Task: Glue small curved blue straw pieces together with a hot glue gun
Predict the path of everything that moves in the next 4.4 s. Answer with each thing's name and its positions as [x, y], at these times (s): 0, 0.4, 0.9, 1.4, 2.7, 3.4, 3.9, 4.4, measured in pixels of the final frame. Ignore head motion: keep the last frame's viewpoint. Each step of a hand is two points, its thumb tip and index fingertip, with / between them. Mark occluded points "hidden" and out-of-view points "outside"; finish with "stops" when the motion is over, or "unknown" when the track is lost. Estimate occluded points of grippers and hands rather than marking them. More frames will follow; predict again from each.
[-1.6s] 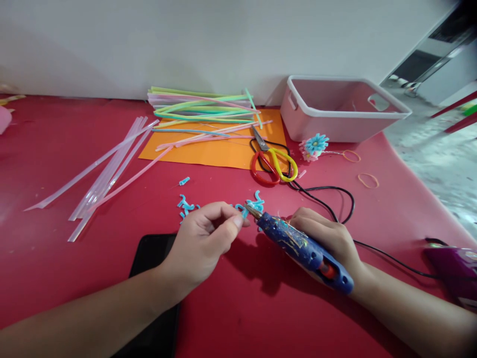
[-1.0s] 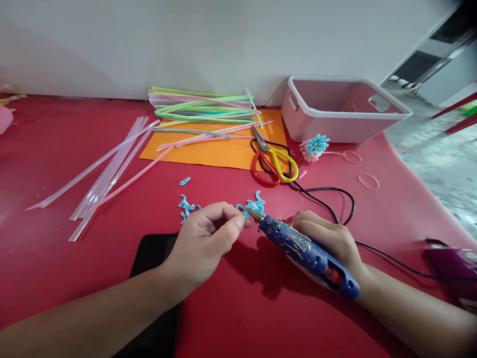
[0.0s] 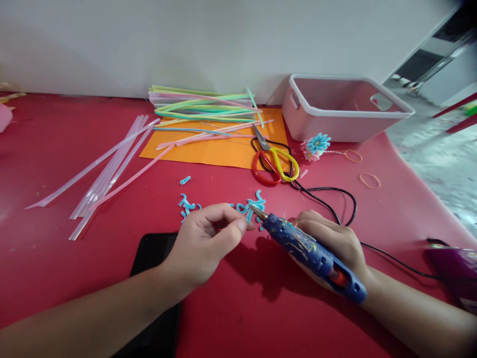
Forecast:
blue hot glue gun: [310, 255] [308, 254] [309, 254] [328, 257] [345, 250] [346, 242] [349, 245] [355, 248]
small curved blue straw piece: [249, 217] [249, 217] [249, 216] [251, 218] [275, 258] [273, 243] [273, 245] [269, 237]
left hand: [246, 224]/[244, 235] [245, 223]/[242, 234] [246, 224]/[244, 235] [248, 226]/[247, 239] [264, 264]/[268, 269] [256, 252]/[262, 258] [263, 252]/[261, 256] [261, 247]/[257, 254]
right hand: [290, 246]/[290, 245] [290, 247]/[289, 246] [290, 247]/[290, 246] [289, 246]/[294, 246] [281, 256]/[289, 245] [279, 249]/[292, 239] [280, 250]/[289, 241] [283, 247]/[293, 242]

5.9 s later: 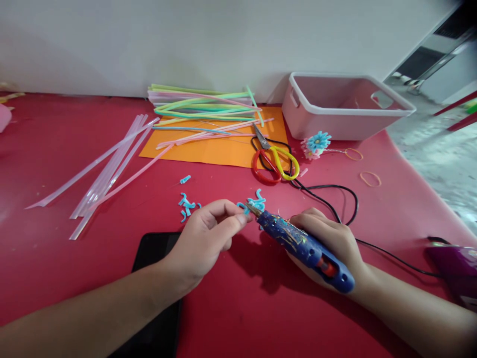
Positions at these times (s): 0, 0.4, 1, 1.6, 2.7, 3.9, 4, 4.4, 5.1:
right hand: [286, 247]/[289, 238] [288, 251]/[291, 242] [292, 253]/[292, 244] [292, 251]/[292, 244] [289, 250]/[294, 242] [289, 247]/[295, 243] [289, 248]/[298, 246] [289, 250]/[296, 246] [293, 249]/[294, 245]

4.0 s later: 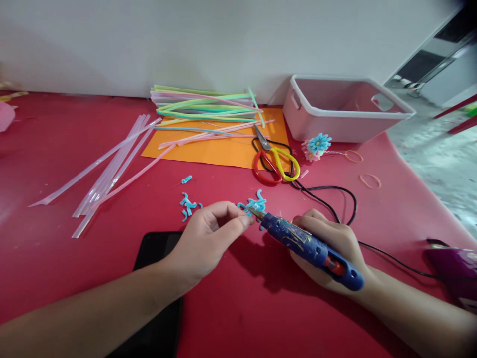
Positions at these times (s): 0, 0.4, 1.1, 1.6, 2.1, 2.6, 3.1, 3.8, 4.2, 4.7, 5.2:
right hand: [289, 248]/[298, 247] [289, 250]/[296, 247] [293, 249]/[294, 245] [294, 251]/[293, 246] [294, 252]/[293, 247] [289, 249]/[291, 238] stops

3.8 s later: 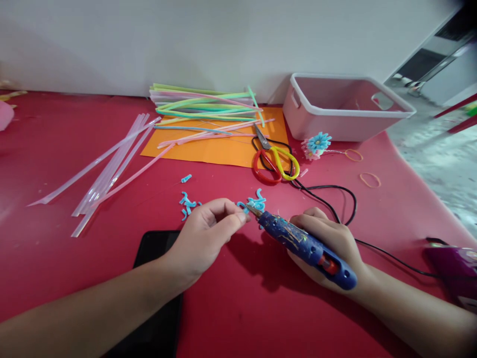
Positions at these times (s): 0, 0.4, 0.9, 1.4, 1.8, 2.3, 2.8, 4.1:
blue hot glue gun: [304, 247] [310, 251] [307, 244] [306, 245] [308, 248] [319, 241] [319, 247] [325, 252]
small curved blue straw piece: [246, 212] [246, 211] [247, 211] [247, 211] [247, 213] [251, 211] [254, 212] [255, 216]
left hand: [244, 216]/[235, 228] [245, 215]/[237, 226] [244, 218]/[237, 229] [245, 217]/[238, 228] [247, 219]/[239, 229] [251, 216]/[245, 227] [255, 218]/[251, 225] [256, 218]/[253, 228]
right hand: [287, 250]/[290, 240] [291, 248]/[291, 243] [289, 244]/[290, 238] [287, 244]/[291, 240] [289, 249]/[292, 242] [291, 239]/[307, 242] [292, 240]/[307, 247] [293, 247]/[304, 250]

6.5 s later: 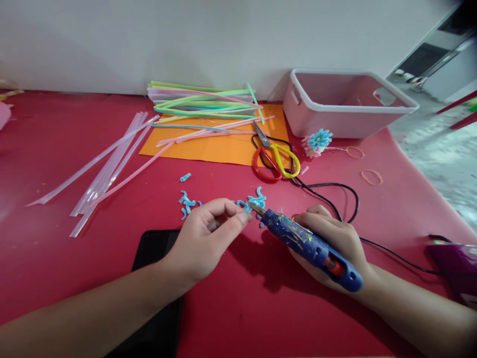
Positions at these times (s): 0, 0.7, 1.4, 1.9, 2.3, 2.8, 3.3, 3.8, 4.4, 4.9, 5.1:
blue hot glue gun: [309, 247] [307, 247] [356, 232] [354, 245] [354, 239] [347, 233] [357, 238] [363, 245] [311, 239] [308, 246] [307, 247]
small curved blue straw piece: [248, 211] [247, 211] [278, 242] [279, 246] [278, 244] [277, 247] [279, 247] [279, 246] [250, 207] stops
left hand: [249, 215]/[240, 229] [250, 216]/[239, 229] [258, 249]/[264, 259] [258, 250]/[268, 259] [259, 249]/[265, 259] [262, 258]/[266, 266] [278, 248]/[266, 260] [278, 246]/[265, 258] [244, 214]/[243, 222] stops
right hand: [290, 247]/[293, 239] [288, 246]/[291, 239] [291, 245]/[300, 231] [282, 260]/[297, 239] [281, 252]/[297, 237] [282, 248]/[291, 242] [282, 244]/[299, 242] [286, 244]/[299, 241] [292, 242]/[296, 227] [289, 246]/[294, 232] [289, 245]/[295, 235]

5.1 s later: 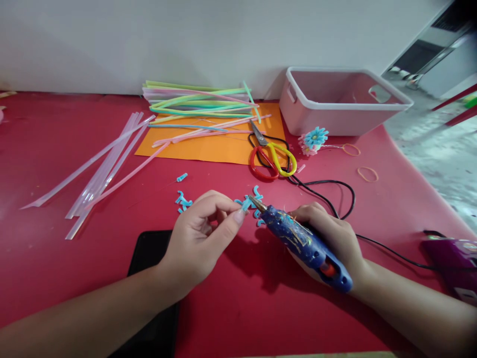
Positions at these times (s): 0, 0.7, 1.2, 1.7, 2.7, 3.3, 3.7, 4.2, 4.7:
blue hot glue gun: [303, 245] [303, 250] [302, 254] [301, 255] [310, 243] [306, 251] [304, 258] [310, 244] [313, 246]
right hand: [286, 244]/[292, 233] [285, 251]/[288, 241] [293, 253]/[286, 242] [292, 255]/[284, 242] [289, 239]/[294, 235] [290, 243]/[292, 240] [290, 247]/[289, 243] [290, 239]/[294, 236] [292, 241]/[296, 238]

